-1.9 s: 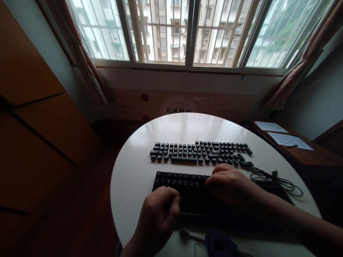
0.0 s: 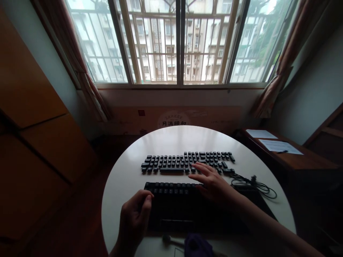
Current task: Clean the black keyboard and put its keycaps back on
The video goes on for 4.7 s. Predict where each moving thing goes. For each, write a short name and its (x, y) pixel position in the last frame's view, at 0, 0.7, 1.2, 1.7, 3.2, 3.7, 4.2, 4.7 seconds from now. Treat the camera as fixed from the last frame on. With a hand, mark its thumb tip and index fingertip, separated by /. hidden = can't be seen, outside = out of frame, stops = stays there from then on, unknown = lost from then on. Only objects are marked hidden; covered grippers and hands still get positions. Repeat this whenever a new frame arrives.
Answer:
small black keycap: (185, 153) (185, 153) hidden hidden (182, 151) (195, 185) (192, 191) (191, 192)
left hand: (150, 197)/(153, 202) (142, 198)/(146, 204) (140, 201)/(145, 208) (140, 201)/(145, 208) (139, 197)/(145, 205) (145, 196)/(150, 202) stops
right hand: (199, 186)/(189, 178) (189, 190)/(185, 191) (190, 155)/(185, 156) (185, 152)/(185, 150) (182, 151)/(180, 150) (198, 187)/(193, 185) (195, 194)/(190, 192) (194, 196)/(190, 192)

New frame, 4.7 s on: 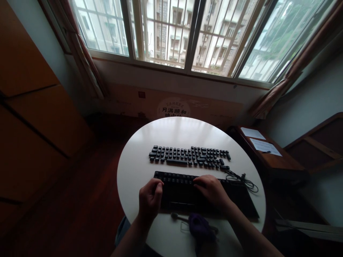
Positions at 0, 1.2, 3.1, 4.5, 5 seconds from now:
right hand: (196, 185)/(193, 182) (195, 186)/(193, 186) (200, 185)/(196, 185) (191, 145)/(190, 143) (188, 143)/(188, 140)

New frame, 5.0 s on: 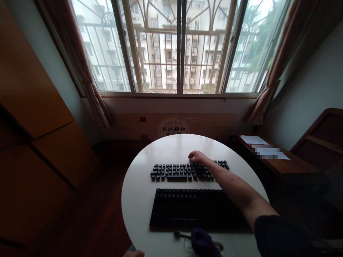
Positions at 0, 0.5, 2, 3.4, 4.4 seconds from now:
small black keycap: (190, 159) (202, 191) (200, 194) hidden hidden
small black keycap: hidden (195, 162) (195, 162) (197, 157) (200, 170)
right hand: (187, 158)/(187, 155) (203, 195)/(202, 193) (203, 199)/(202, 195) (198, 157)/(196, 158) (199, 170)/(197, 169)

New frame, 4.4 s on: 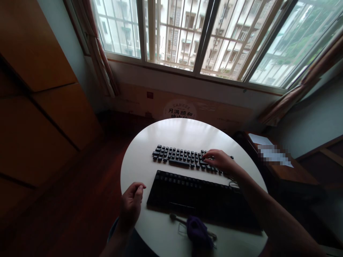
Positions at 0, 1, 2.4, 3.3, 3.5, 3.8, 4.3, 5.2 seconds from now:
small black keycap: (204, 160) (205, 185) (205, 186) hidden hidden hidden hidden hidden
right hand: (204, 160)/(202, 159) (207, 189)/(204, 188) (206, 189)/(205, 190) (205, 188)/(204, 190) (215, 189)/(207, 182) (213, 195)/(204, 186) (209, 184)/(205, 182) (201, 149)/(201, 147)

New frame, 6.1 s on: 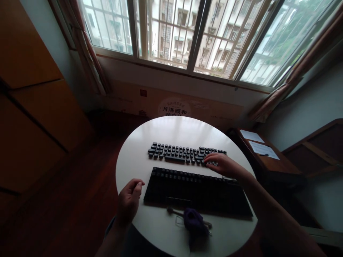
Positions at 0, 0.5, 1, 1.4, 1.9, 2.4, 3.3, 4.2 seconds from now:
small black keycap: (204, 163) (205, 178) (204, 179) (205, 179) hidden hidden hidden hidden
right hand: (207, 164)/(203, 163) (208, 184)/(203, 182) (207, 182)/(203, 185) (206, 182)/(204, 185) (211, 185)/(205, 181) (213, 187)/(203, 182) (205, 146)/(202, 145) (199, 146)/(199, 144)

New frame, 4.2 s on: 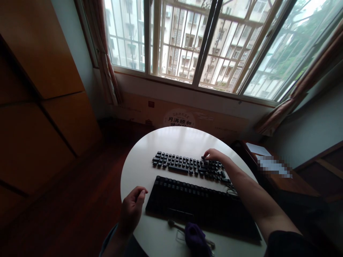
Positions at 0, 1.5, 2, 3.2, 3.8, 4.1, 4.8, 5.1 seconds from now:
small black keycap: (203, 158) (215, 194) (215, 195) hidden hidden hidden hidden hidden
left hand: (145, 191)/(147, 196) (156, 195)/(157, 198) (155, 194)/(156, 197) (175, 200)/(177, 187) (181, 203)/(183, 191) (173, 193)/(174, 183) stops
right hand: (203, 157)/(203, 155) (217, 198)/(213, 196) (215, 201)/(212, 197) (201, 209)/(200, 194) (200, 204)/(195, 194) (200, 207)/(196, 197) (205, 200)/(200, 194) (219, 162)/(215, 160)

